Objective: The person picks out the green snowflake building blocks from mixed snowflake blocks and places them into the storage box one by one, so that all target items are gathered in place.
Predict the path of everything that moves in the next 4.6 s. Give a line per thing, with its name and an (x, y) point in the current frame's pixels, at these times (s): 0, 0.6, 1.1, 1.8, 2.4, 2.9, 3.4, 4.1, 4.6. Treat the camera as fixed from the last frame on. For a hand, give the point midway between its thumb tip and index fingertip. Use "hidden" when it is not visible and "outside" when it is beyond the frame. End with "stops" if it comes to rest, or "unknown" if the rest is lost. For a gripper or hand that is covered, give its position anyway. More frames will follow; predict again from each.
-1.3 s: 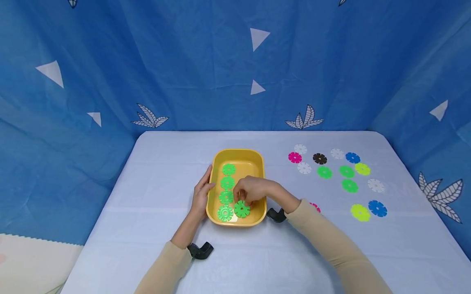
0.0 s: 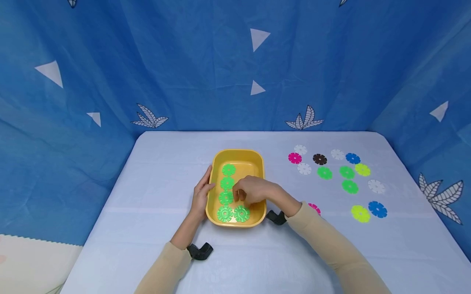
green snowflake block: (350, 187) (350, 187) (350, 187) (350, 187) (350, 186) (348, 187) (326, 178) (266, 170) (240, 181)
right hand: (241, 204) (287, 185) (354, 180) (354, 187) (356, 190) (356, 186) (332, 177) (270, 167) (243, 179)

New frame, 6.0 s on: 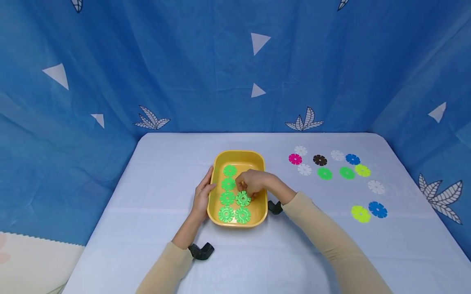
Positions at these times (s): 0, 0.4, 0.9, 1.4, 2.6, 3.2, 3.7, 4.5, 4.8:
green snowflake block: (325, 174) (325, 174) (325, 174) (325, 174) (325, 173) (324, 173) (319, 166) (264, 162) (251, 167)
right hand: (245, 196) (246, 196) (245, 193) (265, 181) (327, 172) (329, 172) (323, 164) (267, 159) (252, 163)

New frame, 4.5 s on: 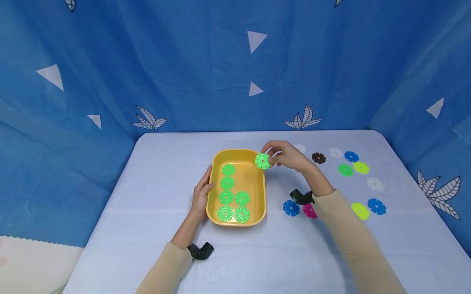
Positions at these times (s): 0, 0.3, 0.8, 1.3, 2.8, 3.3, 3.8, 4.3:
green snowflake block: (263, 161) (249, 166) (239, 175) (240, 181) stops
right hand: (265, 157) (251, 162) (240, 171) (240, 177) (244, 178) (242, 173) (285, 173) (351, 159)

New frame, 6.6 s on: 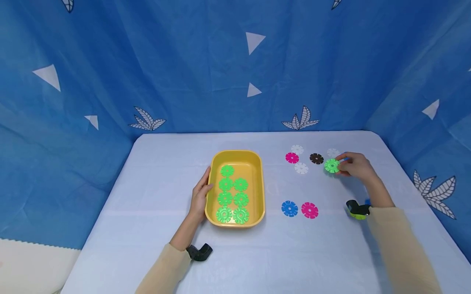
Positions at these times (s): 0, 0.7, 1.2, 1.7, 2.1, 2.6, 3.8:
green snowflake block: (332, 166) (263, 153) (240, 163) (240, 167) (240, 169) stops
right hand: (338, 163) (266, 151) (243, 158) stops

